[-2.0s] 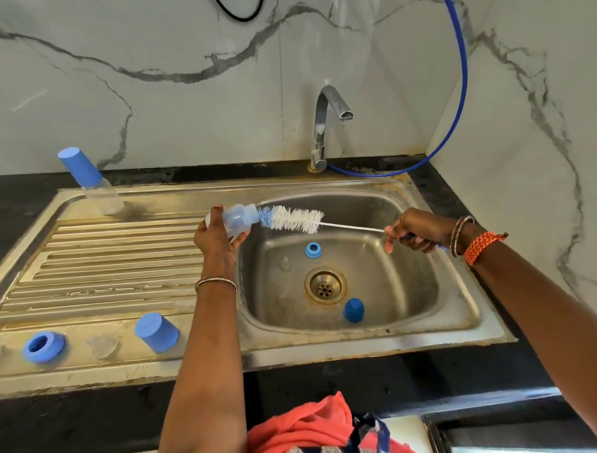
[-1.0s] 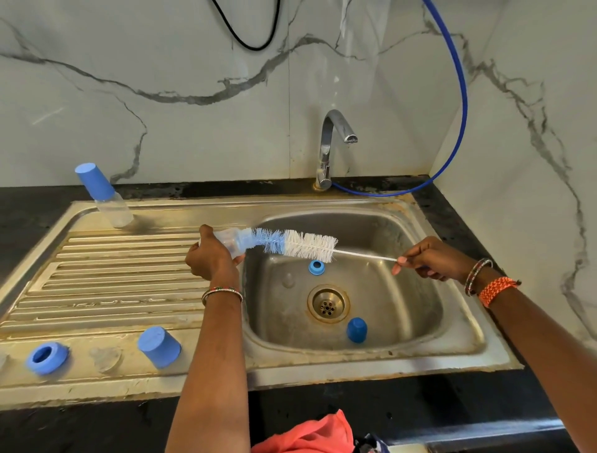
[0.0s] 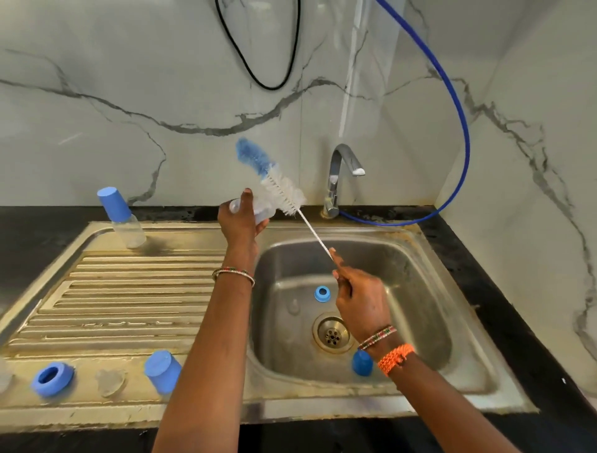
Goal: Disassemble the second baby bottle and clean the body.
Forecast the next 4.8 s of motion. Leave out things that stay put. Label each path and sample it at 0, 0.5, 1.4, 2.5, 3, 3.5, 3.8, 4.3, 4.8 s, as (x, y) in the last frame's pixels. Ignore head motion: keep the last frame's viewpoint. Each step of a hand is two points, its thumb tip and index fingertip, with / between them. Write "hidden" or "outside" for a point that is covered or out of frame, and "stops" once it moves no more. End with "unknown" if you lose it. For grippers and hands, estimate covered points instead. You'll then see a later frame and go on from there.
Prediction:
clear baby bottle body: (256, 208) (256, 199) (253, 197) (291, 209) (278, 197) (288, 199) (290, 205) (275, 203) (276, 222)
blue and white bottle brush: (304, 219) (299, 216) (307, 227) (318, 207) (319, 208) (313, 214) (276, 215) (308, 227) (306, 248)
left hand: (250, 189)/(245, 199) (249, 182)/(239, 191) (249, 184)/(239, 188) (288, 198)/(279, 193) (274, 178)/(273, 182) (276, 190)/(284, 195) (281, 204)/(281, 203) (269, 196)/(279, 194) (271, 208)/(282, 210)
right hand: (338, 275)/(331, 254) (334, 268)/(325, 245) (342, 285)/(330, 261) (352, 254)/(342, 247) (348, 253)/(335, 241) (331, 272)/(314, 253) (329, 280)/(305, 261) (335, 289)/(315, 276) (332, 303)/(310, 292)

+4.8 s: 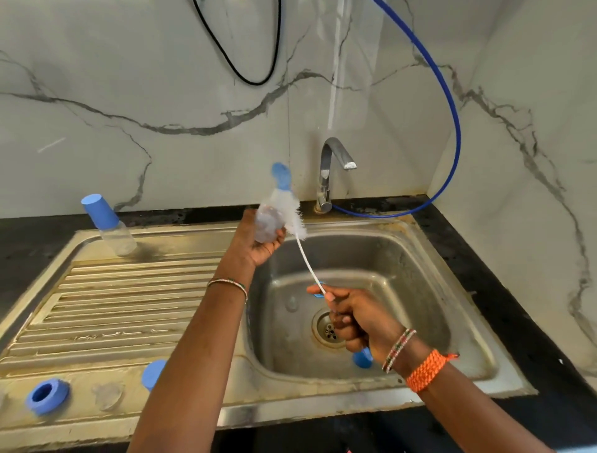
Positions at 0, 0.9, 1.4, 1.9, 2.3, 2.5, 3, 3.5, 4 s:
clear baby bottle body: (269, 221) (257, 219) (250, 228) (266, 230) (259, 225) (280, 235) (286, 243) (297, 249) (298, 257)
blue and white bottle brush: (300, 247) (298, 261) (328, 254) (308, 246) (308, 245) (304, 231) (315, 242) (333, 254) (389, 266)
left hand: (263, 208)/(275, 209) (241, 213)/(243, 217) (233, 220)/(230, 230) (247, 222)/(248, 233) (245, 218)/(250, 228) (264, 222)/(267, 232) (271, 228)/(269, 235) (285, 235)/(283, 240) (286, 246)/(287, 256)
right hand: (330, 302)/(307, 291) (323, 306)/(299, 297) (352, 306)/(336, 295) (344, 298)/(330, 272) (348, 296)/(333, 269) (335, 284)/(325, 258) (350, 292)/(337, 266) (358, 290)/(347, 281) (419, 306)/(408, 304)

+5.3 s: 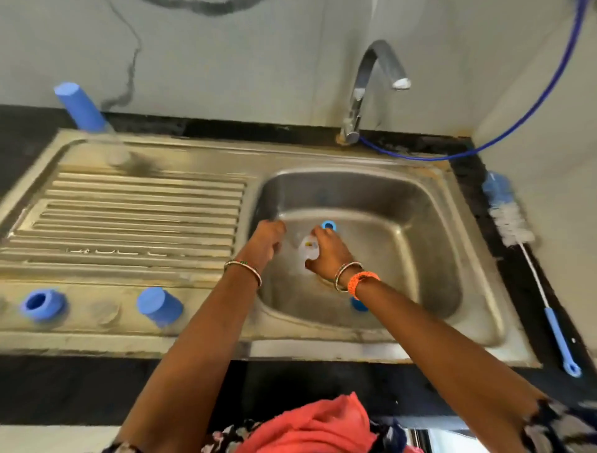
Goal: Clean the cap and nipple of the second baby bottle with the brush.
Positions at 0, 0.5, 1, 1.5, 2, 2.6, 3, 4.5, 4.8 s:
clear baby bottle body: (309, 250) (297, 275) stops
blue and white bottle brush: (527, 257) (527, 257) (527, 257) (527, 257) (515, 259) (457, 266) (403, 218) (389, 159) (372, 178)
small blue bottle collar ring: (328, 226) (328, 226) (320, 232) (374, 215) (488, 288) (398, 263) (292, 214) (271, 127) (263, 114)
left hand: (284, 227)/(286, 229) (286, 217)/(293, 213) (291, 217)/(299, 213) (364, 214)/(385, 220) (485, 283)/(503, 300) (399, 256)/(407, 260) (285, 205)/(293, 204) (275, 118)/(272, 111) (265, 99)/(271, 96)
right hand: (307, 262)/(312, 237) (308, 237)/(312, 231) (323, 233)/(316, 226) (378, 228)/(389, 222) (535, 317)/(546, 309) (535, 301)/(523, 295) (449, 239)/(448, 237) (441, 176)/(433, 175) (414, 197)/(396, 206)

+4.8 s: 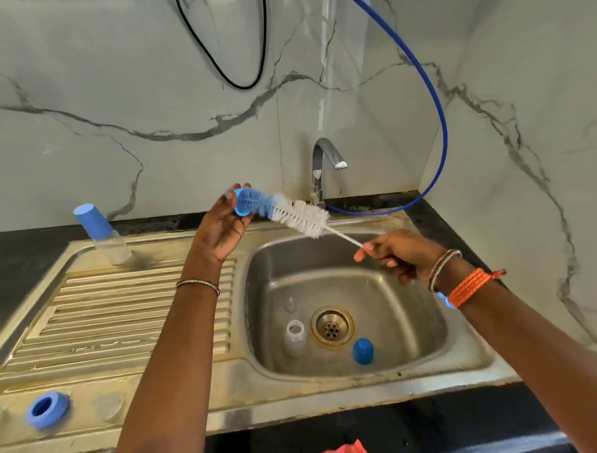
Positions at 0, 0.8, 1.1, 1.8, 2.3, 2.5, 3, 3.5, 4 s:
blue and white bottle brush: (340, 234) (339, 226) (326, 224) (314, 234) (309, 219) (299, 246) (302, 233) (305, 233) (316, 223)
small blue bottle collar ring: (242, 202) (237, 208) (237, 218) (221, 216) (218, 219) (217, 218) (216, 222) (218, 221) (228, 211)
left hand: (241, 192)/(246, 188) (233, 185)/(243, 187) (236, 199)/(242, 209) (212, 203)/(231, 206) (208, 205)/(226, 210) (205, 207)/(231, 210) (208, 209)/(230, 212) (210, 207)/(231, 211) (222, 205)/(237, 216)
right hand: (370, 243)/(357, 252) (365, 236)/(358, 231) (384, 237)/(369, 221) (375, 241)/(378, 253) (377, 223)/(378, 213) (358, 250)/(364, 266) (362, 237)/(365, 243) (369, 237)/(367, 241) (393, 237)/(380, 224)

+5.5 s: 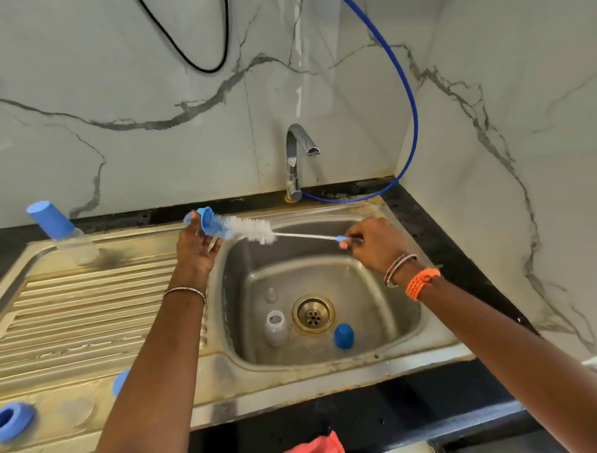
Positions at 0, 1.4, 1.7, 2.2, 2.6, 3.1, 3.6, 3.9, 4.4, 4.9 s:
blue and white bottle brush: (289, 235) (303, 217) (381, 241) (466, 268) (469, 261) (469, 261) (469, 261) (469, 261) (469, 261) (453, 263)
small blue bottle collar ring: (205, 220) (178, 213) (279, 219) (370, 255) (337, 265) (297, 269) (293, 283) stops
clear silicone bottle nipple: (271, 295) (271, 295) (271, 295) (271, 295) (271, 295) (271, 295) (269, 292) (275, 275) (351, 254) (451, 273)
left hand: (202, 211)/(210, 216) (167, 205)/(179, 211) (270, 213)/(282, 219) (367, 257)/(362, 247) (339, 275)/(331, 242) (256, 268)/(257, 258) (279, 297)/(273, 289) (287, 276)/(283, 275) (345, 250)/(354, 253) (445, 266)/(451, 280)
right hand: (343, 241)/(347, 245) (363, 236)/(362, 238) (431, 277)/(424, 267) (495, 320)/(505, 310) (336, 281)/(331, 249) (296, 276)/(298, 260) (299, 288)/(297, 271) (298, 271)/(303, 259) (357, 254)/(379, 232) (511, 303)/(501, 298)

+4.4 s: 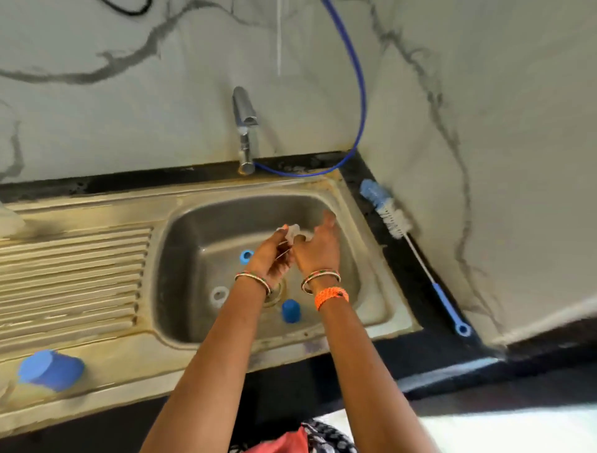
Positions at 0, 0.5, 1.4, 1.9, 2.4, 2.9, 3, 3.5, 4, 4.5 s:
blue and white bottle brush: (412, 247) (403, 242) (408, 239) (352, 211) (324, 186) (323, 172) (322, 168) (313, 177) (304, 199) (292, 180)
clear silicone bottle nipple: (292, 234) (388, 257) (343, 264) (250, 218) (193, 176) (186, 157) (185, 156) (168, 147) (181, 159) hidden
left hand: (287, 229)/(295, 232) (383, 249)/(386, 263) (341, 257)/(344, 264) (243, 211)/(254, 215) (182, 161)/(199, 165) (186, 137)/(201, 152) (187, 140)/(201, 157) (169, 133)/(180, 151) (180, 147)/(196, 155) (160, 153)/(176, 158)
right hand: (297, 234)/(323, 211) (442, 285)/(435, 279) (461, 263)/(454, 272) (390, 233)/(391, 229) (366, 202)/(359, 192) (382, 183)/(365, 182) (378, 182)/(368, 177) (368, 203)/(352, 188) (343, 215)/(333, 224) (347, 191)/(351, 180)

